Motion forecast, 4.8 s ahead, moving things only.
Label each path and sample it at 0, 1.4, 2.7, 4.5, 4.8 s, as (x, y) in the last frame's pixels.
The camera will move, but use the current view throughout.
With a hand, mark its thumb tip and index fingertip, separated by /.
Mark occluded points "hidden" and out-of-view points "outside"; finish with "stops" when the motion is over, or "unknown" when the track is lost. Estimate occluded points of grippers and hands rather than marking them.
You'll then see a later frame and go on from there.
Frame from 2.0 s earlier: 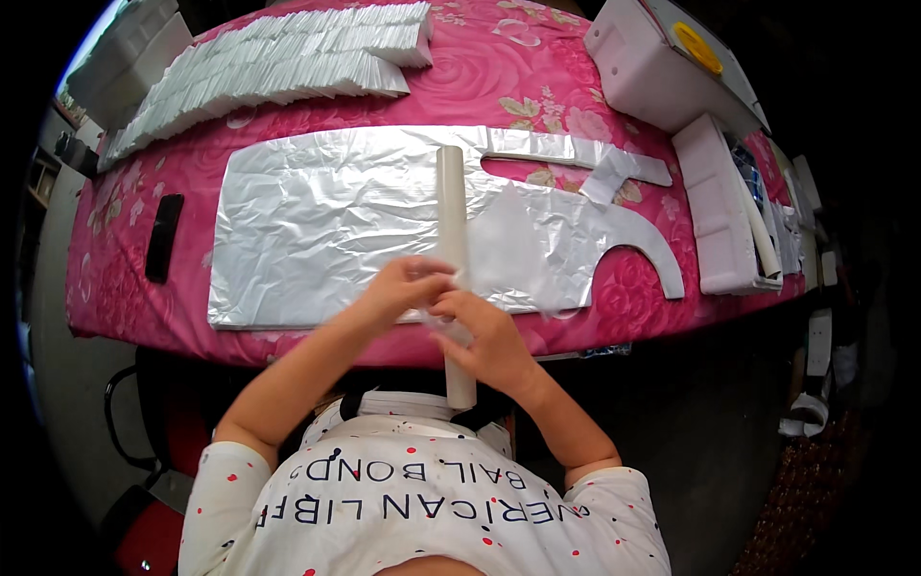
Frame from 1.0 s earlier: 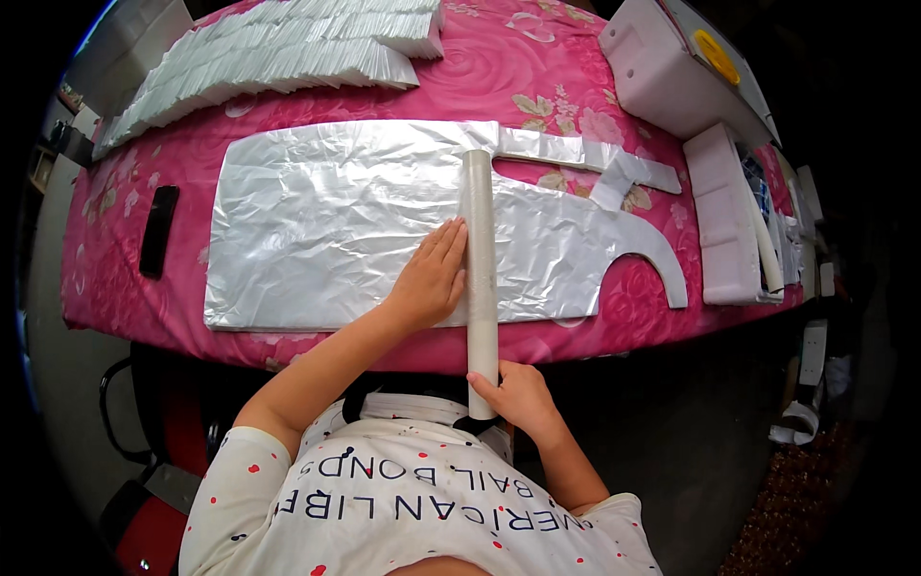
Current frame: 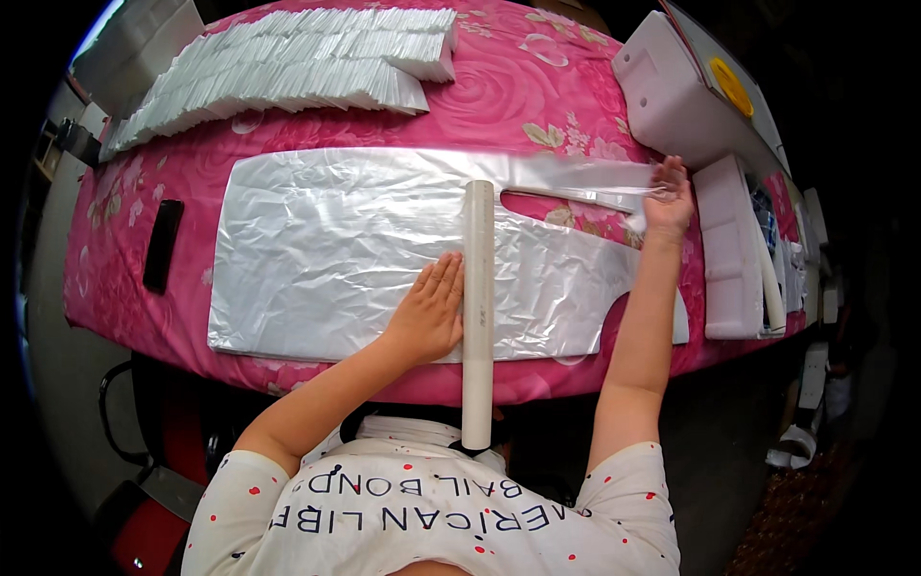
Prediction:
white plastic tube: (478, 312) (478, 314) (288, 301) (304, 270) (303, 281)
thin white plastic apron: (429, 252) (364, 260) (285, 275) (302, 228) (296, 243)
left hand: (457, 316)/(460, 266) (436, 181)/(448, 184) (268, 391)/(238, 357) (273, 415)/(311, 376) (276, 445)/(327, 407)
right hand: (684, 177)/(681, 163) (483, 304)/(481, 271) (250, 301)/(234, 270) (282, 344)/(273, 312) (293, 378)/(281, 351)

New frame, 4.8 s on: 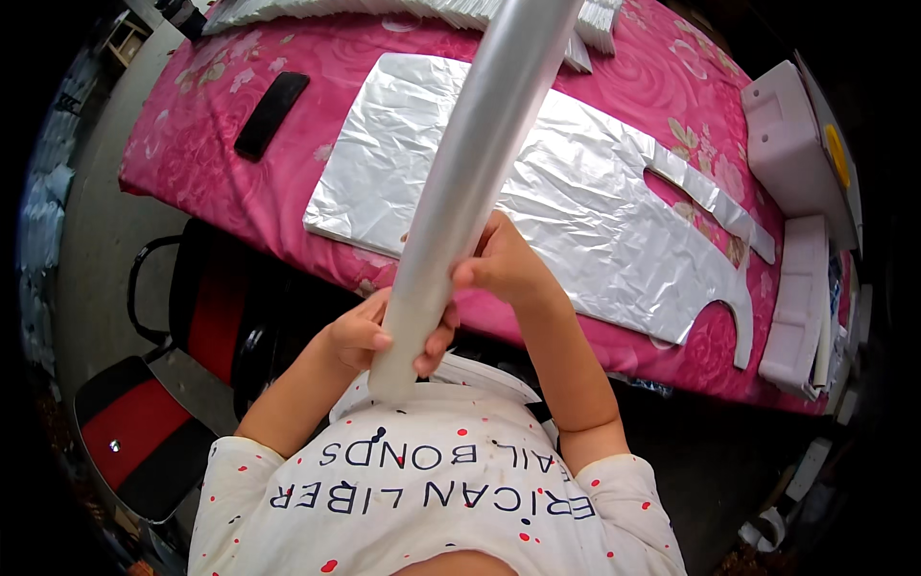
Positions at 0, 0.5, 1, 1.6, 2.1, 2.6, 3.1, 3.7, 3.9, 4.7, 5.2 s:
white plastic tube: (469, 176) (465, 223) (438, 275) (438, 279) (419, 327) (505, 257) (534, 232) (552, 230) (648, 200) (567, 163) (573, 140)
thin white plastic apron: (486, 132) (493, 174) (467, 241) (469, 246) (589, 218) (559, 213) (559, 196) (555, 192) (549, 201) (534, 230) (538, 228)
left hand: (388, 342)/(453, 314) (433, 245)/(450, 260) (402, 322)/(407, 325) (402, 337)/(406, 311) (371, 367)/(382, 351) (467, 271)/(490, 230) (506, 330)/(532, 267) (519, 344)/(536, 279) (516, 344)/(537, 275) (492, 337)/(532, 301) (473, 328)/(516, 306)
right hand: (446, 267)/(423, 239) (437, 281)/(446, 269) (543, 234)/(537, 234) (534, 165)/(532, 174) (665, 170)/(661, 176) (628, 152)/(624, 157) (605, 145)/(602, 149) (578, 258)/(577, 221) (652, 230)/(662, 196) (590, 182)/(581, 151) (553, 281)/(530, 249)

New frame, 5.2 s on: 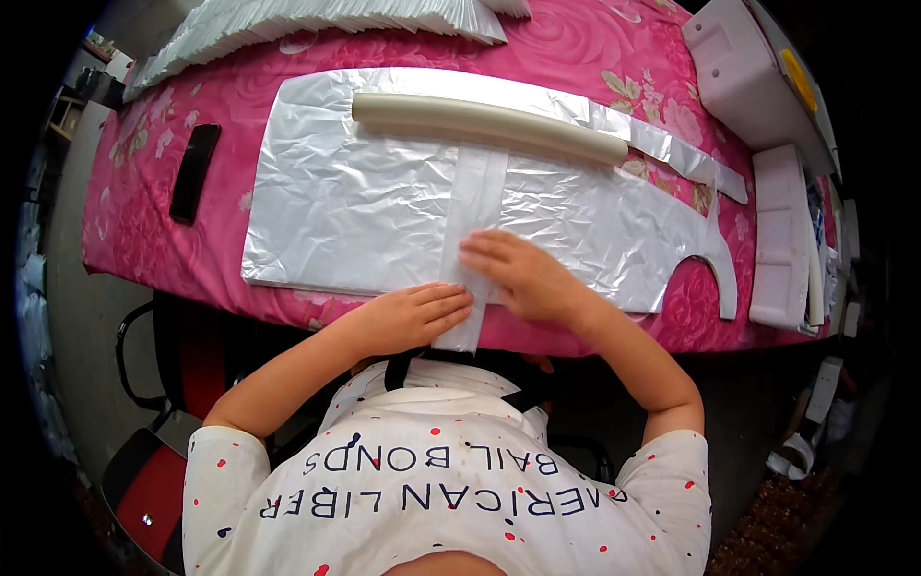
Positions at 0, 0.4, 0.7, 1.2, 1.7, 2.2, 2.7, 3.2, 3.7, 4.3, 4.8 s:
thin white plastic apron: (473, 223) (473, 241) (483, 195) (480, 193) (487, 195) (478, 225) (481, 212) (486, 220) (442, 336) (560, 62) (554, 68)
left hand: (431, 339)/(468, 310) (443, 299)/(468, 257) (461, 238)/(454, 198) (469, 258)/(474, 206) (455, 240)/(478, 211) (457, 253)/(456, 216) (471, 232)/(462, 173) (506, 270)/(486, 185) (436, 348)/(446, 296) (394, 311)/(385, 259) (441, 307)/(448, 253)
right hand: (501, 275)/(467, 250) (495, 276)/(479, 254) (496, 228)/(495, 236) (494, 218)/(502, 199) (510, 223)/(491, 203) (500, 239)/(501, 237) (496, 221)/(501, 236) (515, 251)/(531, 239) (471, 350)/(466, 301) (574, 72)/(573, 64) (574, 186)/(576, 150)

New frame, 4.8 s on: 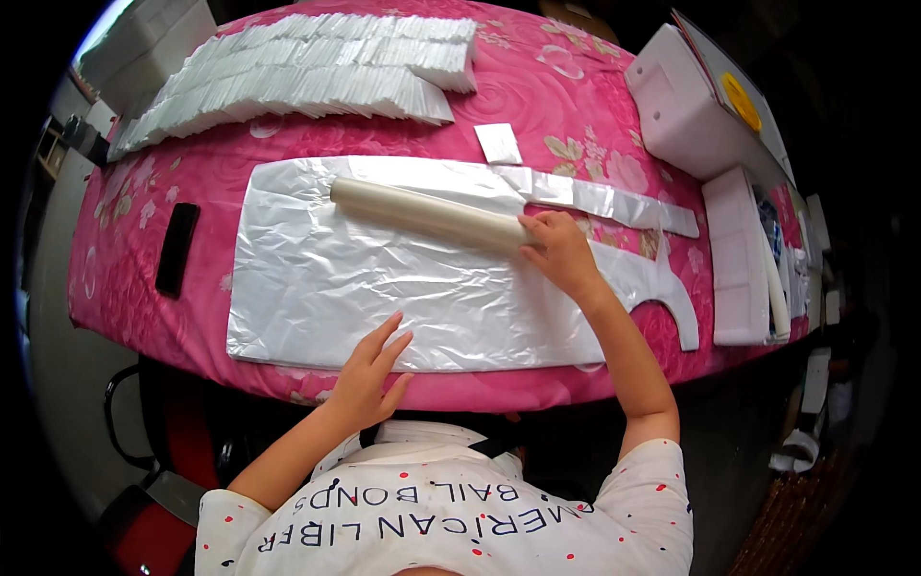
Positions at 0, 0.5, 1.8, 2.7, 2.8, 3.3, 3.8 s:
white plastic tube: (449, 217) (482, 297) (509, 314) (501, 316) stops
left hand: (406, 377)/(408, 330) (498, 364)/(509, 320) (339, 283)/(343, 281) (483, 307)/(486, 261) stops
right hand: (520, 254)/(520, 220) (555, 320)/(557, 290) (503, 390)/(518, 364) (504, 332)/(518, 347) (506, 273)/(515, 301) (615, 181)/(610, 170) (492, 183)/(493, 148)

